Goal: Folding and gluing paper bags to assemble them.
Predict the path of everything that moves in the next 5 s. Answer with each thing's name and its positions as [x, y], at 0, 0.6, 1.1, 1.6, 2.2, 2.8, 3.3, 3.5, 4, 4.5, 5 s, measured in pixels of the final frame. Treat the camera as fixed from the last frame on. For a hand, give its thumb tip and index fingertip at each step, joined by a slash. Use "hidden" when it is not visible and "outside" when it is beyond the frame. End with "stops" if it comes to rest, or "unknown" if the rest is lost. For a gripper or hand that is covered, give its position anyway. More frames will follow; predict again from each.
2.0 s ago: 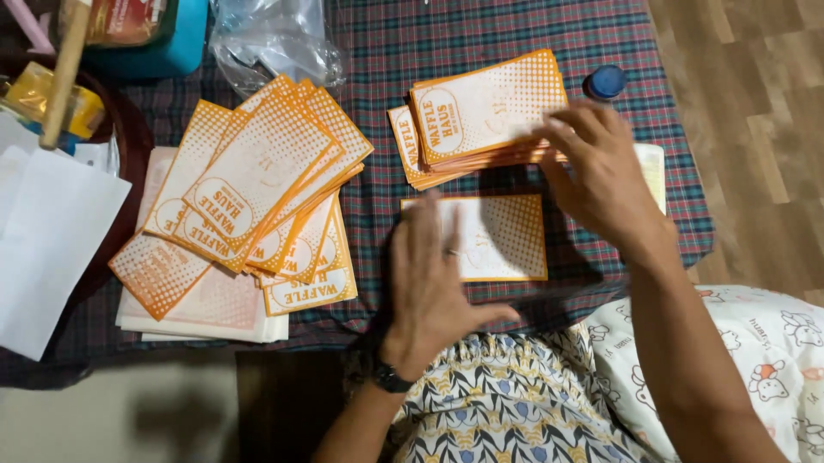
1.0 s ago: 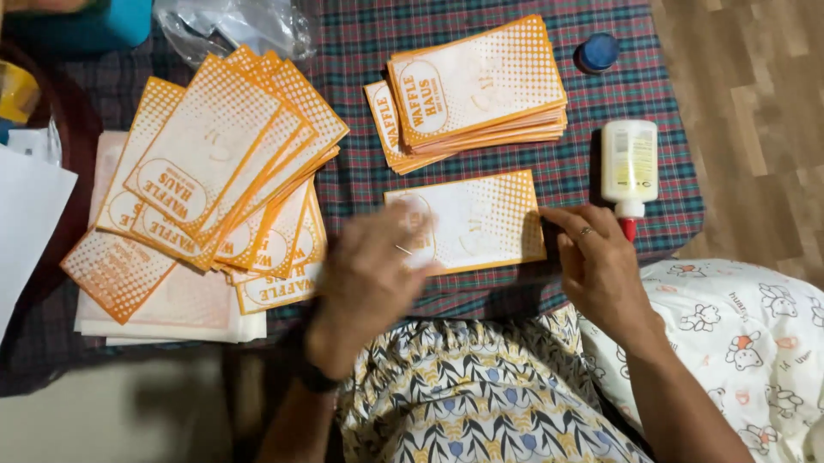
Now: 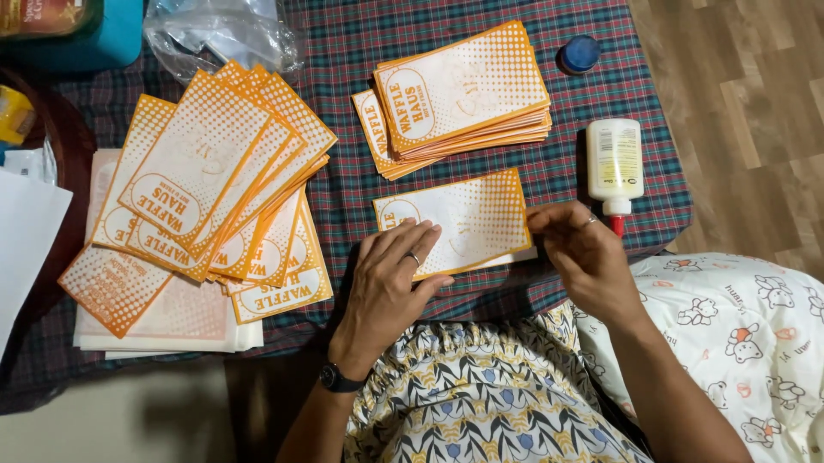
left hand: [457, 278]/[439, 229] [489, 236]/[488, 227] [477, 228]/[477, 230] [430, 226]/[447, 202] [443, 221]/[437, 220] [422, 236]/[438, 206] [407, 256]/[408, 220] [411, 278]/[413, 220] [408, 277]/[410, 219] [405, 296]/[405, 223] [404, 296]/[407, 223]
right hand: [549, 241]/[532, 222] [539, 225]/[517, 202] [531, 258]/[525, 239] [482, 289]/[454, 276] [410, 330]/[408, 295] [418, 324]/[405, 291] [409, 337]/[401, 284] [412, 320]/[401, 288] [422, 312]/[402, 293] [436, 315]/[412, 285] [510, 291]/[503, 253]

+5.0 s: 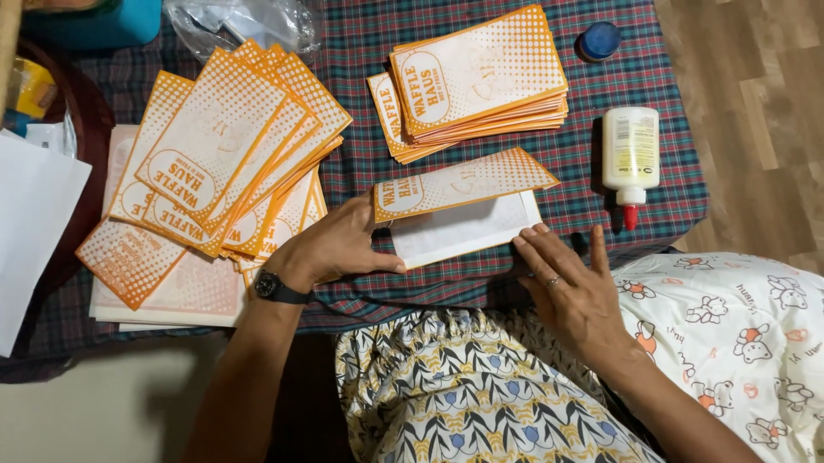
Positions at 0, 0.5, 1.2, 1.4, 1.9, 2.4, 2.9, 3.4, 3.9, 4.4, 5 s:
orange and white paper bag: [463, 208] [465, 208] [463, 209] [462, 208] [457, 195] [456, 200] [459, 197] [458, 188] [457, 183] stops
white glue bottle with red tip: [631, 153] [631, 153] [631, 153] [631, 153] [631, 153] [632, 156] [613, 150] [597, 132] [616, 201] [645, 208] [576, 221]
left hand: [414, 278]/[418, 206] [412, 279]/[418, 202] [416, 280]/[418, 216] [417, 275]/[420, 204] [452, 241]/[444, 155] [508, 209]/[475, 211] [515, 233]/[481, 190] [518, 250]/[499, 152] [515, 256]/[496, 152] [511, 232]/[495, 153] [482, 220]/[494, 168]
right hand: [520, 278]/[514, 239] [474, 297]/[459, 246] [508, 290]/[490, 244] [557, 272]/[560, 228] [502, 277]/[497, 239] [616, 165]/[655, 120] [580, 171]/[627, 135] [565, 146]/[607, 123] [579, 220]/[615, 189] [617, 232]/[650, 216] [539, 243]/[570, 210]

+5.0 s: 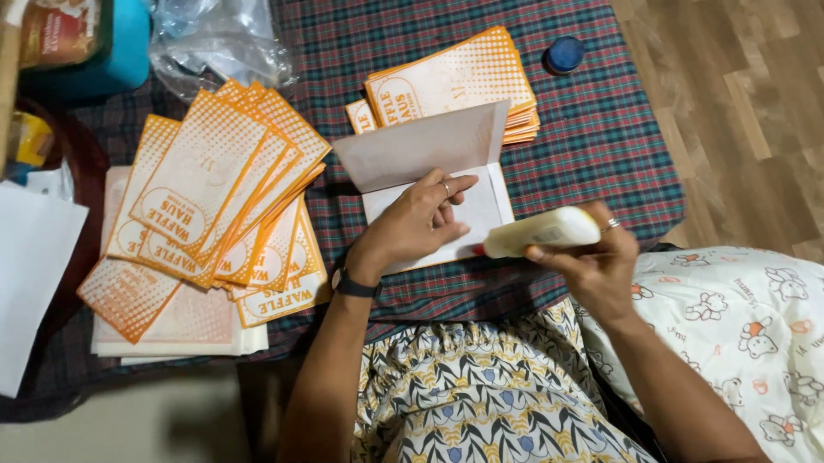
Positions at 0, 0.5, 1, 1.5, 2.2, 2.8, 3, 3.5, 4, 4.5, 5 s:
orange and white paper bag: [434, 199] [429, 195] [429, 188] [433, 185] [443, 215] [438, 213] [439, 212] [438, 213] stops
white glue bottle with red tip: [541, 233] [424, 262] [585, 163] [573, 164] stops
left hand: [464, 234]/[473, 182] [452, 176]/[463, 201] [471, 201]/[473, 194] [485, 213]/[478, 189] [481, 283]/[476, 282] [414, 268]/[415, 259] [410, 270]/[412, 257] [409, 270]/[411, 258] [410, 269]/[410, 261] [408, 263]/[390, 268] [461, 218]/[446, 218]
right hand: [522, 252]/[549, 218] [420, 274]/[436, 246] [596, 160]/[599, 155] [541, 145]/[536, 132] [548, 164]/[512, 163] [505, 240]/[494, 244] [505, 244]/[495, 243] [506, 244]/[494, 244] [508, 236]/[498, 234] [508, 242]/[485, 174] [509, 246]/[486, 173]

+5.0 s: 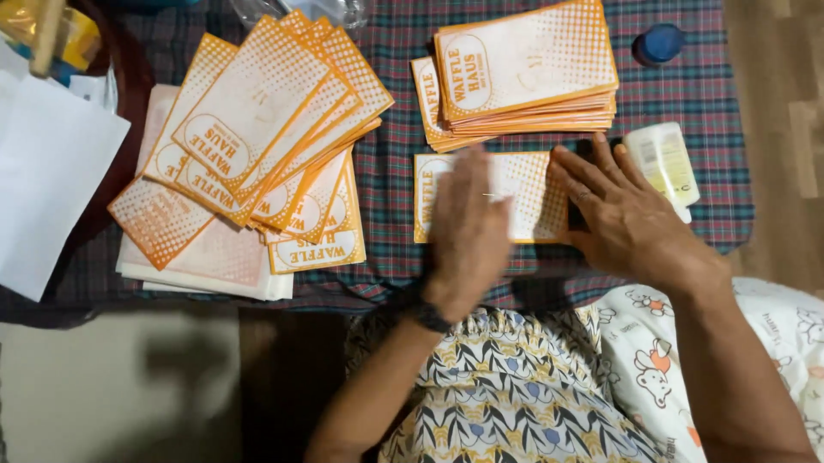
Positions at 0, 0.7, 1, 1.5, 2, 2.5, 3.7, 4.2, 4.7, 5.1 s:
orange and white paper bag: [491, 197] [500, 198] [509, 266] [266, 92] [275, 99] stops
orange and white paper bag: [525, 57] [525, 57] [525, 54] [511, 185] [509, 191] [510, 189] [500, 162] stops
white glue bottle with red tip: [664, 166] [664, 166] [664, 166] [664, 166] [664, 166] [664, 166] [670, 159] [657, 139] [692, 190] [665, 165]
left hand: [514, 201]/[497, 199] [511, 281]/[495, 190] [480, 278]/[516, 245] [309, 137]/[275, 103] [493, 245]/[484, 209] [578, 287]/[572, 271] [570, 242]/[539, 143] [565, 251]/[540, 145] [564, 258]/[541, 143] [566, 258]/[542, 145]
right hand: [558, 239]/[551, 158] [570, 232]/[552, 169] [569, 112]/[560, 50] [555, 232]/[529, 214] [611, 228]/[583, 198] [600, 212]/[553, 183] [650, 180]/[685, 158] [635, 150]/[680, 128] [678, 209]/[706, 195] [643, 180]/[678, 165]

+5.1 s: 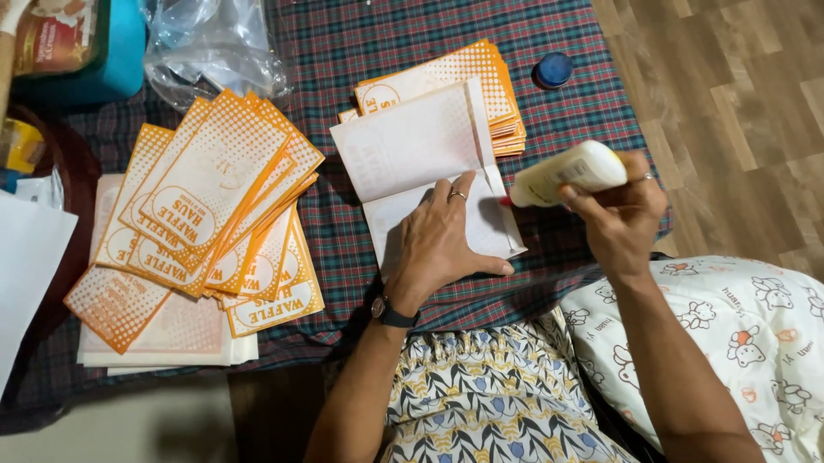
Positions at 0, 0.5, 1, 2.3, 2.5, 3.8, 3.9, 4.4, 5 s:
orange and white paper bag: [431, 189] [427, 190] [426, 191] [425, 195] [427, 198] [441, 233] stops
white glue bottle with red tip: [566, 176] [609, 209] [566, 225] [581, 186] [587, 184] stops
left hand: [511, 272]/[470, 171] [504, 251]/[467, 173] [475, 255]/[473, 180] [464, 239]/[470, 222] [466, 242]/[471, 226] [433, 291]/[427, 286] [427, 287]/[422, 277] [423, 289]/[419, 278] [416, 286]/[414, 278]
right hand: [562, 189]/[589, 172] [616, 224]/[644, 190] [565, 243]/[586, 214] [592, 163]/[609, 132] [567, 168]/[564, 149] [519, 251]/[521, 246] [511, 277]/[503, 263] [511, 274]/[501, 257] [510, 263]/[499, 261]

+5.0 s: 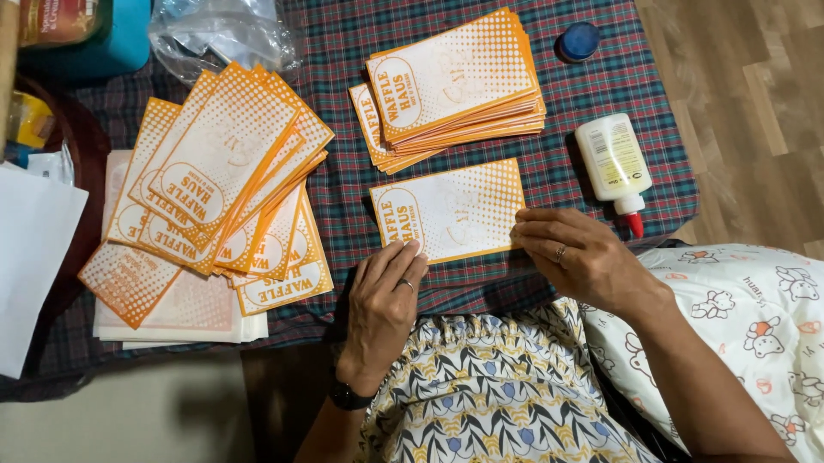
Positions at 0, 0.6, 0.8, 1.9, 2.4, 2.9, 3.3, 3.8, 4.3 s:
orange and white paper bag: [448, 212] [448, 212] [448, 212] [452, 213] [449, 215] [455, 210] [469, 237] [198, 179] [227, 167]
orange and white paper bag: [451, 72] [451, 72] [451, 72] [451, 72] [451, 72] [451, 72] [448, 79] [456, 215] [460, 212]
left hand: [425, 267]/[424, 258] [424, 268]/[422, 256] [425, 266]/[423, 256] [497, 203]/[486, 164] [428, 220]/[369, 186] [483, 259]/[375, 173] [471, 278]/[482, 216] [234, 197]/[216, 145] [471, 266]/[450, 212]
right hand: [523, 245]/[512, 243] [523, 246]/[512, 248] [522, 239]/[511, 233] [526, 229]/[495, 170] [522, 240]/[497, 168] [515, 168]/[514, 133] [512, 111]/[475, 94] [505, 254]/[479, 232] [568, 224]/[535, 201]

